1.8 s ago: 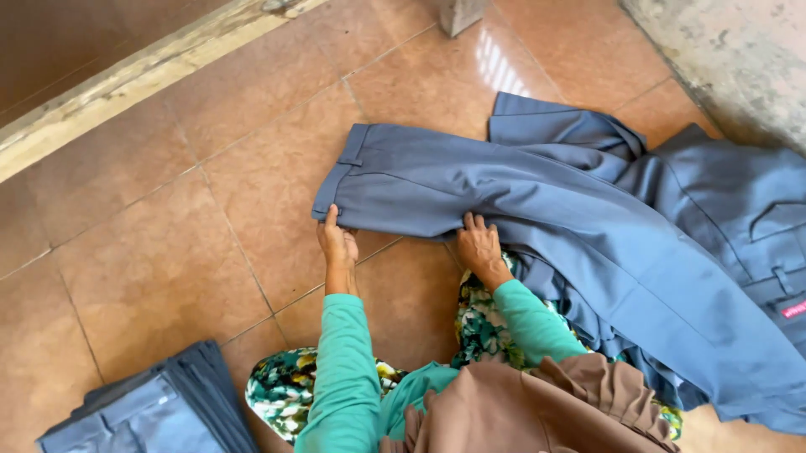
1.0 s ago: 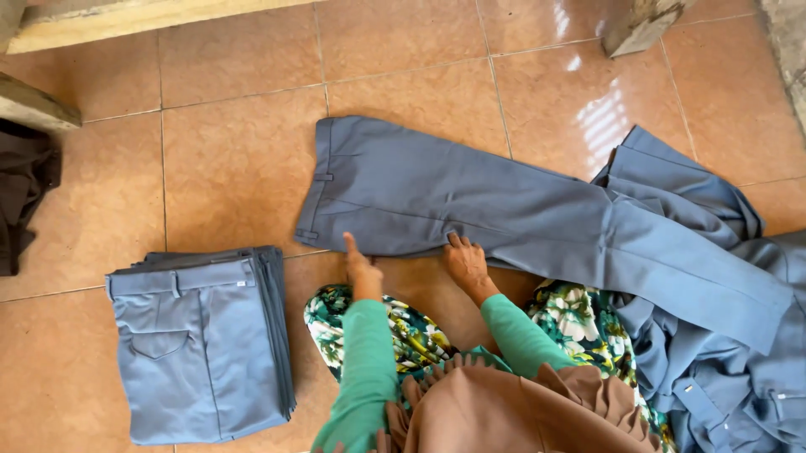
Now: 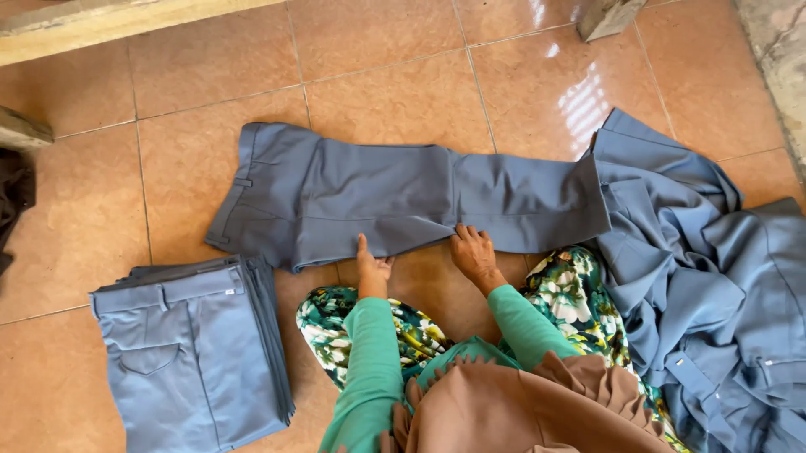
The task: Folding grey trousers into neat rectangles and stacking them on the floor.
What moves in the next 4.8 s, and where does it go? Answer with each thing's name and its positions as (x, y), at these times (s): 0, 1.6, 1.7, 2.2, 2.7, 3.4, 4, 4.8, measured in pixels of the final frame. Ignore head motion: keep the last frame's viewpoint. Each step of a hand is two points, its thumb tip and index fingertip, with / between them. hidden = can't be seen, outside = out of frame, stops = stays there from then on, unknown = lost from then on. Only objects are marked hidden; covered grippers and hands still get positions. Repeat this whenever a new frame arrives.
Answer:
grey trousers: (416, 201) (392, 206) (389, 204) (388, 203) (392, 205) (399, 199) (392, 203) (443, 229)
left hand: (358, 226)/(371, 240) (295, 259)/(272, 255) (303, 240)/(279, 248) (404, 264)/(400, 241) (400, 262)/(395, 241) (402, 251)/(400, 249) (407, 264)/(404, 252) (481, 295)/(485, 268)
right hand: (455, 238)/(458, 244) (502, 250)/(501, 241) (522, 230)/(524, 221) (523, 217)/(543, 210) (462, 249)/(450, 233) (539, 200)/(547, 204) (526, 218)/(550, 212) (630, 219)/(625, 196)

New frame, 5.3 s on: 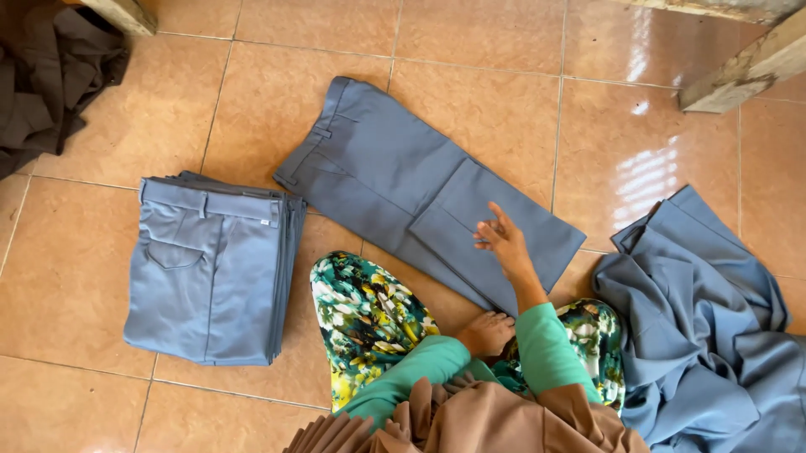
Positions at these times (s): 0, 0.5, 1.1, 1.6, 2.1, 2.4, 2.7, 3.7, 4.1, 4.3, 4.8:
grey trousers: (428, 201) (429, 201) (427, 201) (500, 222) (475, 221) (470, 220) (464, 222) (440, 234) (446, 210) (467, 214) (464, 201)
left hand: (504, 339)/(512, 333) (425, 227)/(414, 210) (406, 238)/(413, 220) (471, 300)/(487, 267) (491, 297)/(481, 305) (429, 234)/(423, 238) (388, 240)/(382, 239) (399, 238)/(379, 241) (535, 212)/(517, 176) (504, 254)/(498, 233) (429, 231)/(410, 216)
right hand: (483, 225)/(493, 208) (539, 279)/(562, 265) (531, 278)/(554, 271) (595, 257)/(621, 231) (478, 264)/(491, 236) (483, 289)/(487, 262) (486, 293)/(486, 265) (467, 315)/(462, 277) (486, 283)/(500, 269) (504, 280)/(520, 269) (520, 263)/(526, 241)

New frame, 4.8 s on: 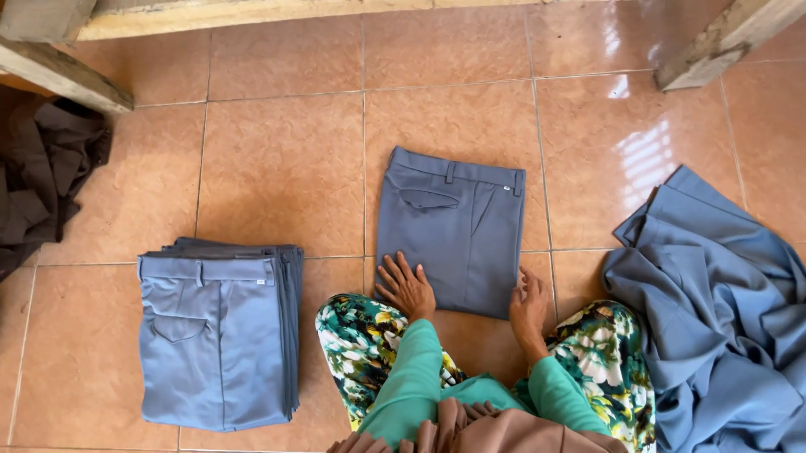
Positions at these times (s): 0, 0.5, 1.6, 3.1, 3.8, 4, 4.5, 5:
grey trousers: (451, 233) (454, 224) (454, 224) (450, 216) (447, 220) (444, 217) (457, 234) (465, 243)
left hand: (420, 266)/(399, 253) (418, 266)/(400, 248) (417, 262)/(400, 243) (414, 260)/(396, 239) (409, 260)/(392, 240) (409, 260)/(392, 241) (431, 277)/(410, 258) (484, 298)/(465, 306)
right hand: (514, 292)/(519, 268) (451, 201)/(439, 186) (423, 190)/(435, 203) (477, 206)/(490, 185) (517, 196)/(528, 188) (507, 211)/(523, 197) (509, 302)/(522, 288) (502, 326)/(511, 328)

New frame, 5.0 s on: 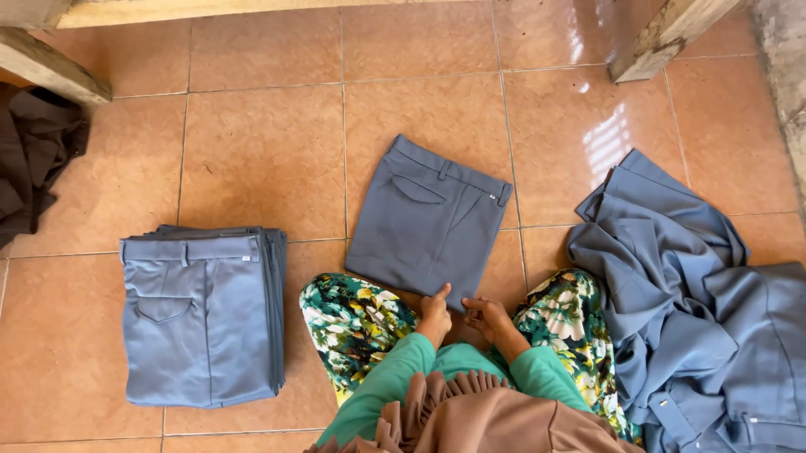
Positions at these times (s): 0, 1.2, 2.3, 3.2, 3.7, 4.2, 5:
grey trousers: (428, 224) (117, 306) (156, 356) (209, 336) (209, 336) hidden hidden
grey trousers: (766, 333) (766, 333) (766, 333) (766, 333) (766, 333) (766, 333) outside
left hand: (449, 275)/(432, 286) (226, 393)/(202, 387) (209, 293)/(176, 282) (350, 236)/(331, 219) (534, 246)/(525, 222) (734, 360)/(751, 339) outside
right hand: (465, 298)/(474, 299) (248, 213)/(266, 190) (230, 287)/(199, 264) (366, 237)/(364, 210) (543, 254)/(562, 229) (737, 365)/(776, 361) outside

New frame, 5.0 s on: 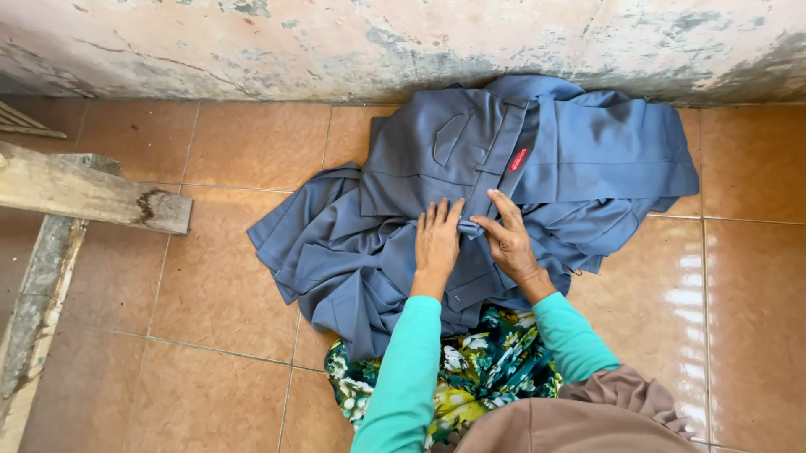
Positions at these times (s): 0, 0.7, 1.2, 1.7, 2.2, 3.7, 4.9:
grey trousers: (529, 151) (481, 176) (420, 224) (394, 236) (369, 246) (279, 436) outside
left hand: (458, 230)/(461, 200) (330, 234)/(335, 231) (260, 328)/(278, 324) (226, 324)/(241, 323) (185, 358)/(200, 353) outside outside
right hand: (484, 222)/(471, 215) (372, 179)/(372, 178) (269, 351)/(265, 337) (318, 278)/(320, 279) (303, 302)/(305, 290) outside outside

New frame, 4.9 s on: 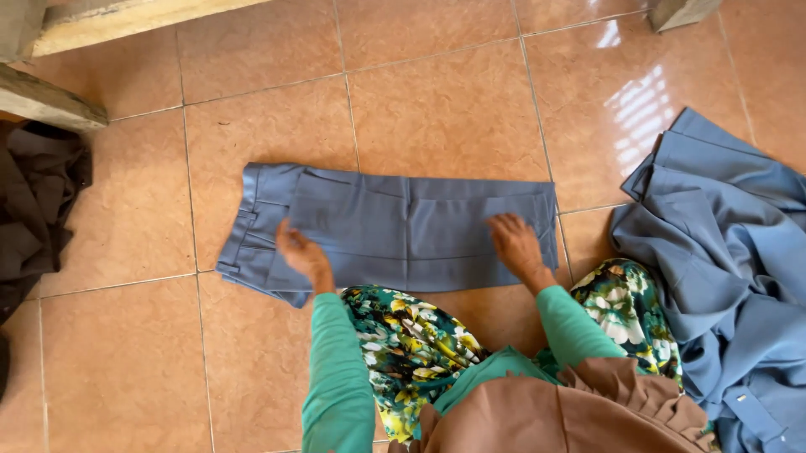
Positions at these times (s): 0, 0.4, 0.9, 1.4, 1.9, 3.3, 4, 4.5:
grey trousers: (397, 233) (390, 241) (384, 244) (382, 238) (384, 233) (376, 240) (392, 245) (442, 259)
left hand: (293, 232)/(287, 222) (357, 208)/(362, 198) (337, 221)/(336, 216) (353, 195)/(352, 182) (351, 201)/(350, 180) (407, 238)/(394, 219) (424, 256)/(417, 247) (523, 296)/(519, 278)
right hand: (491, 233)/(485, 222) (516, 218)/(523, 203) (550, 240)/(547, 234) (532, 226)/(550, 196) (541, 231)/(557, 195) (504, 232)/(509, 211) (550, 244)/(568, 234) (588, 253)/(597, 231)

